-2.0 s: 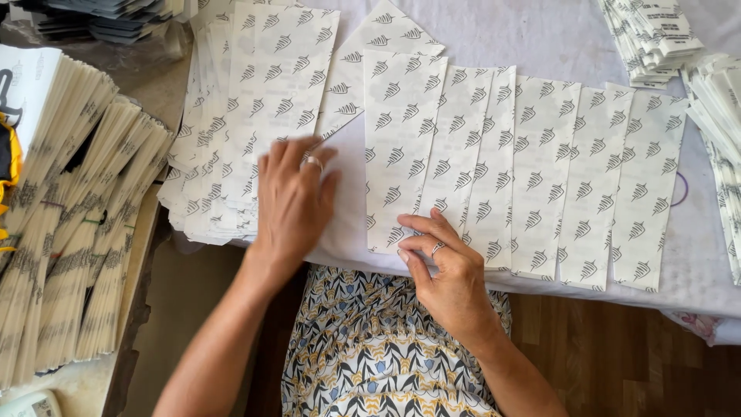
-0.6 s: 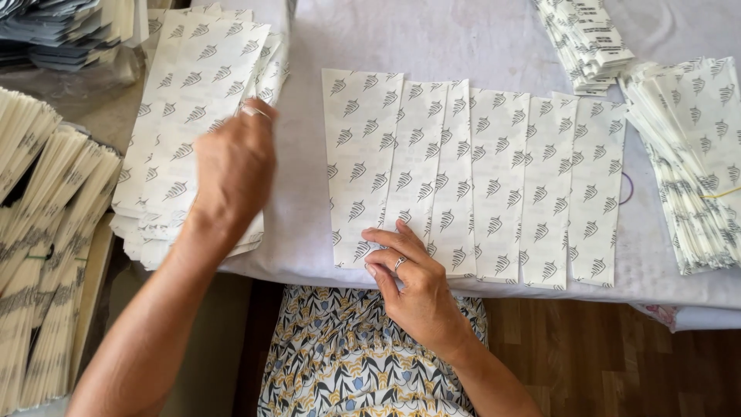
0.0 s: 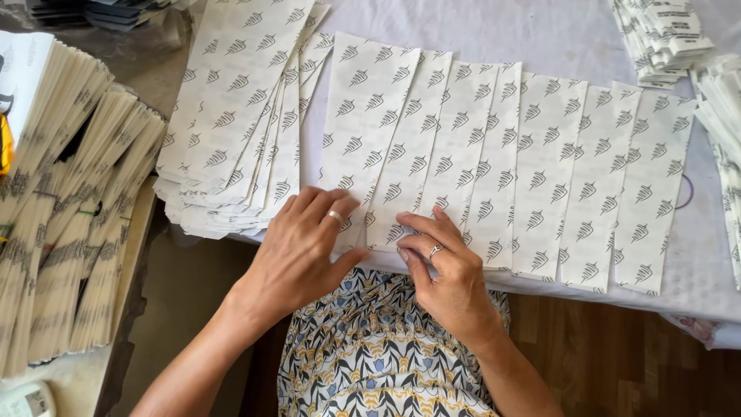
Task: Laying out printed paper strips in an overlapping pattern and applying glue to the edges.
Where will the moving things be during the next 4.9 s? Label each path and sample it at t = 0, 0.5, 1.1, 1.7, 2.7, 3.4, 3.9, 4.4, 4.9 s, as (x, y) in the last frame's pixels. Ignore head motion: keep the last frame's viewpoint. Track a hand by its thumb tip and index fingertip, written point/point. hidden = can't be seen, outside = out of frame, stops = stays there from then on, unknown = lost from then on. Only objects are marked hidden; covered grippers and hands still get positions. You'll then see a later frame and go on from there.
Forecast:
white glue bottle with red label and nozzle: hidden hidden hidden hidden outside outside (740, 320) (735, 320) (717, 313)
left hand: (364, 252)/(355, 202) (335, 243)/(333, 239) (332, 232)/(327, 234) (315, 230)/(329, 225) (649, 284)/(667, 278) (625, 295)/(629, 276) (616, 302)/(631, 274) stops
right hand: (401, 247)/(398, 248) (381, 248)/(367, 245) (346, 236)/(351, 241) (364, 234)/(358, 240) outside outside (703, 323)/(740, 322) (702, 323)/(736, 323) (689, 318)/(714, 329)

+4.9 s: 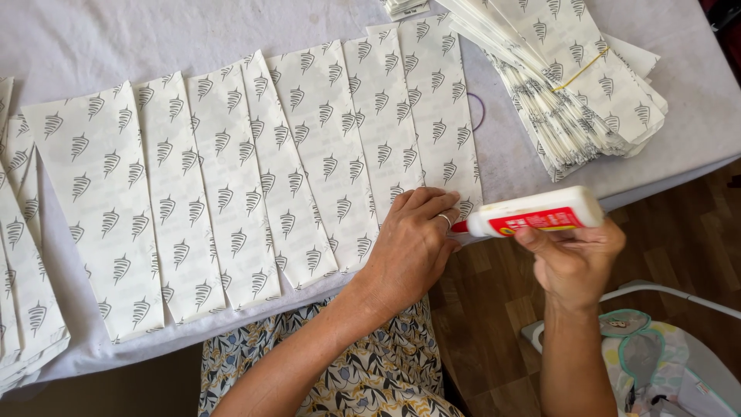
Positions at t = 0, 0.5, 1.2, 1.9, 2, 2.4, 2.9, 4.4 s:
white glue bottle with red label and nozzle: (535, 215) (555, 217) (523, 217) (545, 222) (528, 225) (467, 235) (499, 233) (462, 236)
left hand: (456, 243)/(454, 216) (456, 216)/(456, 217) (440, 220)/(456, 215) (415, 243)/(402, 248) (416, 252)/(402, 246) (406, 274)/(408, 233) (398, 235)/(409, 235) (357, 278)/(349, 255)
right hand: (519, 229)/(543, 230) (541, 230)/(566, 213) (506, 236)/(537, 212) (540, 239)/(557, 216) (521, 240)/(538, 223) (453, 257)/(476, 225) (489, 247)/(508, 237) (456, 258)/(476, 228)

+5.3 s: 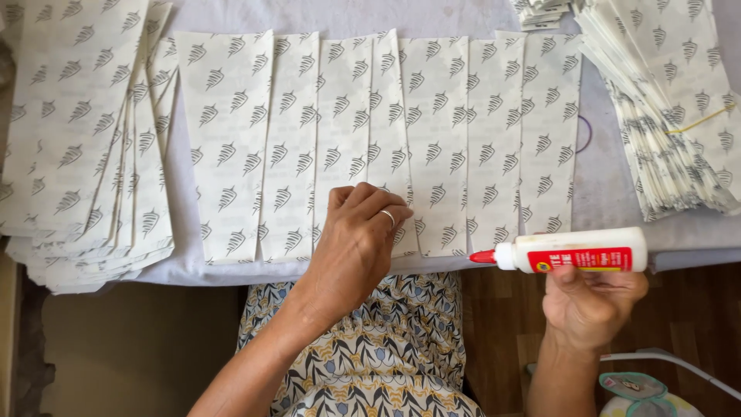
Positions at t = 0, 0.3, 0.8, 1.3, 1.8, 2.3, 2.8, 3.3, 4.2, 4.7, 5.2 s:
white glue bottle with red label and nozzle: (571, 253) (495, 240) (463, 240) (450, 242) (495, 238) (400, 242) (431, 242) (388, 243) (328, 235) (390, 230) (379, 234)
left hand: (403, 217)/(413, 214) (395, 260)/(389, 239) (396, 270)/(389, 239) (377, 238)/(389, 239) (320, 232)/(352, 222) (328, 277)/(328, 245) (333, 260)/(328, 245) (312, 245)/(329, 244) (271, 278)/(268, 244) (279, 254)/(271, 241) (256, 246)/(270, 243)
right hand: (567, 270)/(587, 247) (484, 261)/(518, 227) (454, 258)/(477, 229) (441, 262)/(464, 234) (493, 251)/(513, 226) (399, 261)/(413, 231) (428, 262)/(447, 230) (391, 262)/(406, 232) (345, 252)/(351, 220) (396, 249)/(414, 215) (386, 250)/(400, 220)

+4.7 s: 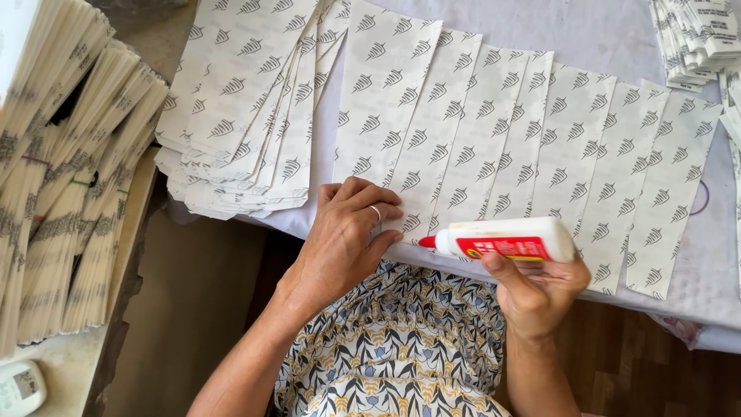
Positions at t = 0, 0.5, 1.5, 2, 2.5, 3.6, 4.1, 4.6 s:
white glue bottle with red label and nozzle: (504, 241) (494, 241) (417, 214) (401, 213) (537, 242) outside outside outside
left hand: (402, 235)/(398, 220) (388, 221)/(401, 222) (341, 233)/(349, 210) (340, 212)/(349, 211) (347, 202)/(368, 202) (698, 312)/(715, 311) (674, 291)/(689, 281) (646, 288)/(663, 274)
right hand: (491, 260)/(522, 232) (483, 258)/(509, 233) (408, 233)/(425, 203) (395, 234)/(413, 203) (539, 260)/(550, 242) outside outside (694, 289)/(699, 280)

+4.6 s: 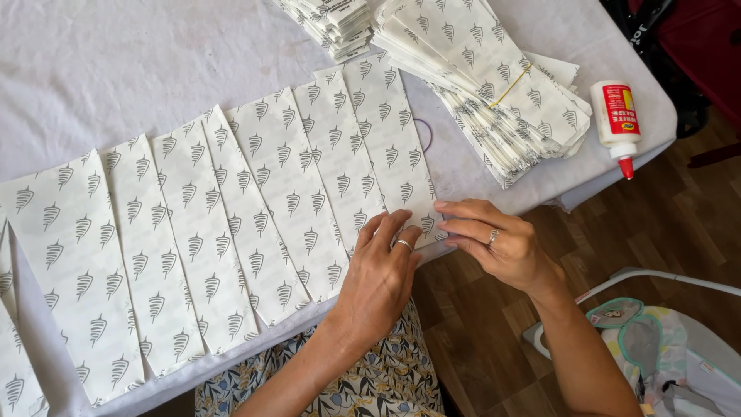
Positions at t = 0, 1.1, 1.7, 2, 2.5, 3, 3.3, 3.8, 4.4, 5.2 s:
left hand: (419, 252)/(420, 234) (413, 255)/(425, 252) (425, 246)/(417, 258) (423, 251)/(416, 260) (414, 260)/(417, 248) (423, 256)/(416, 241) (419, 258)/(418, 242) (420, 262)/(426, 254) (365, 280)/(366, 272) (368, 278)/(370, 274)
right hand: (441, 234)/(437, 227) (458, 238)/(455, 239) (450, 234)/(453, 236) (449, 234)/(456, 235) (449, 226)/(457, 215) (458, 224)/(457, 214) (445, 227)/(459, 209) (457, 221)/(456, 206) (396, 268)/(393, 261) (403, 264)/(400, 264)

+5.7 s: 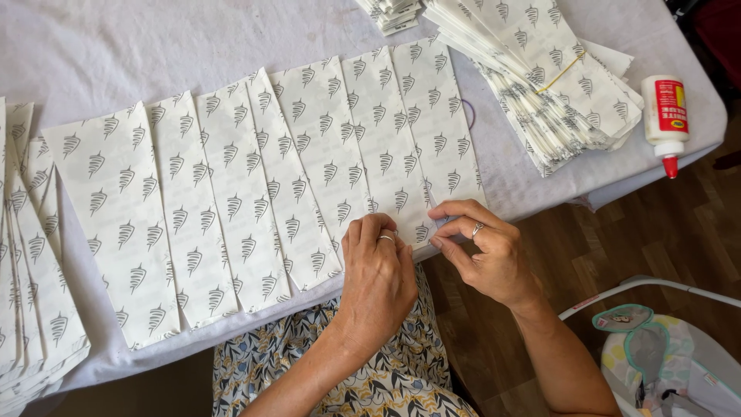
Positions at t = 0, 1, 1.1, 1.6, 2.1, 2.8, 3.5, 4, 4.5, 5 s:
left hand: (401, 245)/(397, 253) (401, 251)/(396, 231) (394, 254)/(395, 230) (396, 269)/(388, 255) (348, 271)/(346, 257) (347, 269)/(341, 268) (348, 264)/(345, 271) (345, 260)/(339, 252) (366, 252)/(345, 235) (338, 282)/(332, 273)
right hand: (435, 234)/(439, 239) (438, 227)/(441, 220) (443, 227)/(439, 214) (444, 222)/(436, 216) (379, 260)/(372, 250) (380, 253)/(377, 250) (381, 250)/(386, 250) (352, 261)/(368, 238) (377, 246)/(373, 238) (358, 253)/(349, 246)

